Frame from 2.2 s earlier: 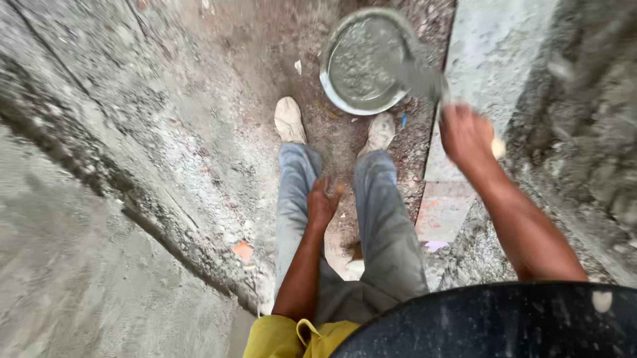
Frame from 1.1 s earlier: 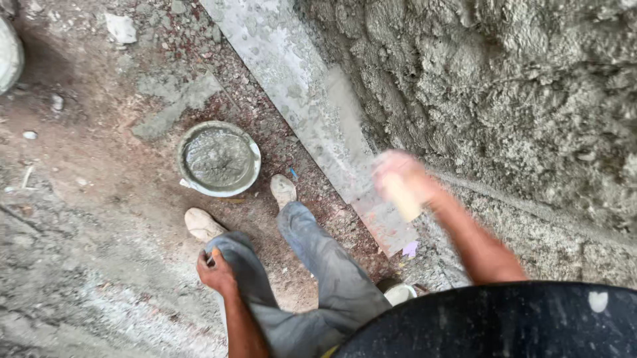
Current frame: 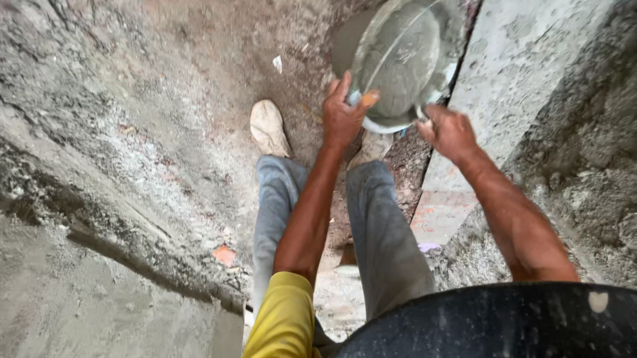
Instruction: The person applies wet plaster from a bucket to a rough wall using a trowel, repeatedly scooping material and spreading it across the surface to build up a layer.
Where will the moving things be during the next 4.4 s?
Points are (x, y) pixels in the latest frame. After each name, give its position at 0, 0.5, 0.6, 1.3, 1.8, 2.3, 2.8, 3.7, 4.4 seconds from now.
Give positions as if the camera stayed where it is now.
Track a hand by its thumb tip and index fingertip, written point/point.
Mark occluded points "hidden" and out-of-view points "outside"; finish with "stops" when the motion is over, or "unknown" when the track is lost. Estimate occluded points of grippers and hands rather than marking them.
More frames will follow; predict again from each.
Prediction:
gray plaster bucket: (400, 62) (459, 134) (459, 134) (378, 74) (398, 68) (379, 74) (388, 73) (418, 52) (382, 340)
wooden-handled trowel: (413, 99) (512, 253) outside (469, 108) (406, 113) outside (595, 195) (426, 100) outside
left hand: (372, 91)/(348, 69) (294, 118)/(256, 108) (284, 140)/(241, 136) (339, 83)/(314, 75) (329, 86)/(330, 81) (288, 147)/(252, 144) (351, 104)/(328, 93) (367, 73)/(347, 75) (322, 306)/(309, 303)
right hand: (419, 121)/(422, 112) (555, 304)/(556, 282) outside (491, 157)/(504, 146) (426, 143)/(429, 127) outside (598, 257)/(614, 250) (444, 140)/(449, 129) outside

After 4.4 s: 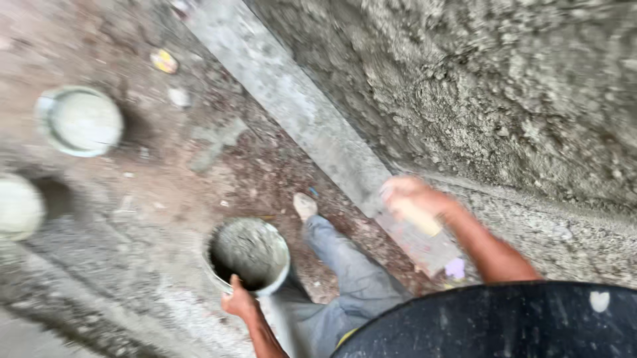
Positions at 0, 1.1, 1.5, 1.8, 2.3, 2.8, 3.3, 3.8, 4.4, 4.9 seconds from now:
gray plaster bucket: (248, 257) (358, 357) (349, 349) (394, 334) (395, 347) outside (411, 345) (357, 332) outside outside
wooden-handled trowel: (383, 187) (392, 334) (632, 196) (418, 282) (412, 325) (573, 251) (396, 332) (496, 215) (408, 333) (491, 339)
left hand: (235, 272)/(233, 278) outside (314, 356)/(312, 357) (362, 333)/(355, 332) (349, 356)/(348, 355) outside (367, 346)/(362, 349) (319, 341)/(316, 354) outside outside
right hand: (387, 193)/(383, 194) (431, 341)/(423, 326) (636, 237)/(630, 231) (450, 296)/(446, 290) (447, 338)/(443, 327) (611, 288)/(617, 276) (419, 345)/(422, 331) (501, 245)/(497, 235) (421, 342)/(424, 330) (518, 345)/(509, 343)

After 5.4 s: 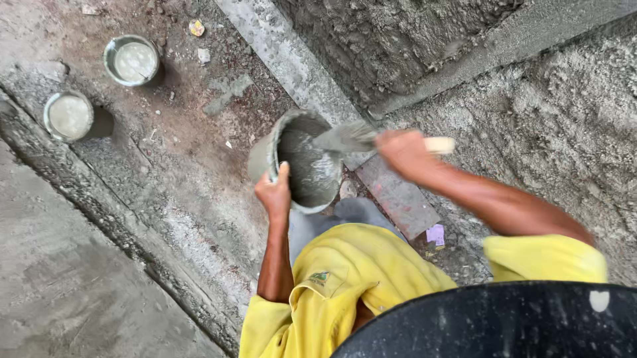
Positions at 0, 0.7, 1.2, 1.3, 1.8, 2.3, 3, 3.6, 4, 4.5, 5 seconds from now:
gray plaster bucket: (298, 161) (266, 167) (286, 154) (291, 156) (229, 150) (268, 148) (252, 143) (304, 136) (300, 132) (286, 145) (307, 154)
wooden-handled trowel: (358, 139) (367, 80) (325, 137) (322, 171) (319, 71) (318, 118) (396, 5) (342, 147) (328, 161) (593, 15) (329, 182)
left hand: (284, 165)/(283, 173) (249, 172)/(250, 186) (278, 151)/(275, 165) (282, 150)/(278, 165) (220, 152)/(223, 165) (270, 136)/(262, 150) (241, 147)/(242, 159) (307, 136)/(298, 148) (282, 147)/(282, 161) (276, 151)/(275, 165) (300, 145)/(292, 154)
right hand: (394, 143)/(394, 142) (391, 96)/(387, 103) (343, 144)/(347, 140) (327, 170)/(329, 164) (342, 81)/(337, 89) (353, 122)/(352, 120) (408, 36)/(398, 40) (357, 141)/(358, 137) (355, 171)/(359, 167) (611, 34)/(589, 51) (351, 175)/(344, 166)

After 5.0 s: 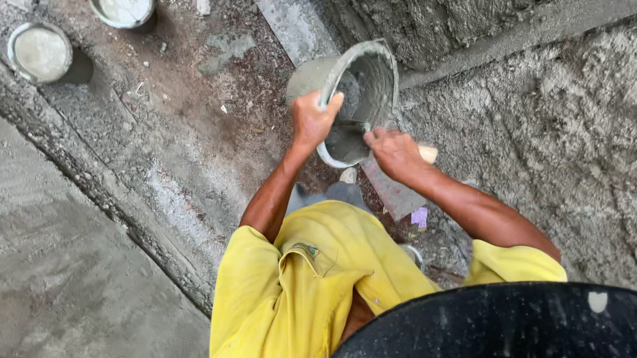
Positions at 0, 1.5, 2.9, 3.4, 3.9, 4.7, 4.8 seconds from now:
gray plaster bucket: (344, 101) (337, 123) (339, 100) (348, 106) (357, 102) (284, 91) (284, 102)
wooden-handled trowel: (354, 137) outside (400, 100) (620, 4) (399, 86) outside outside
left hand: (339, 90)/(327, 100) (323, 132)/(319, 148) (311, 136)/(313, 150) (338, 109)/(335, 123) (372, 112)/(359, 122) (278, 123)/(279, 143) (283, 119)/(282, 137)
right hand: (379, 131)/(372, 122) outside/(630, 13) (442, 121)/(435, 126) (608, 75)/(603, 54) (404, 108)/(405, 100) outside outside

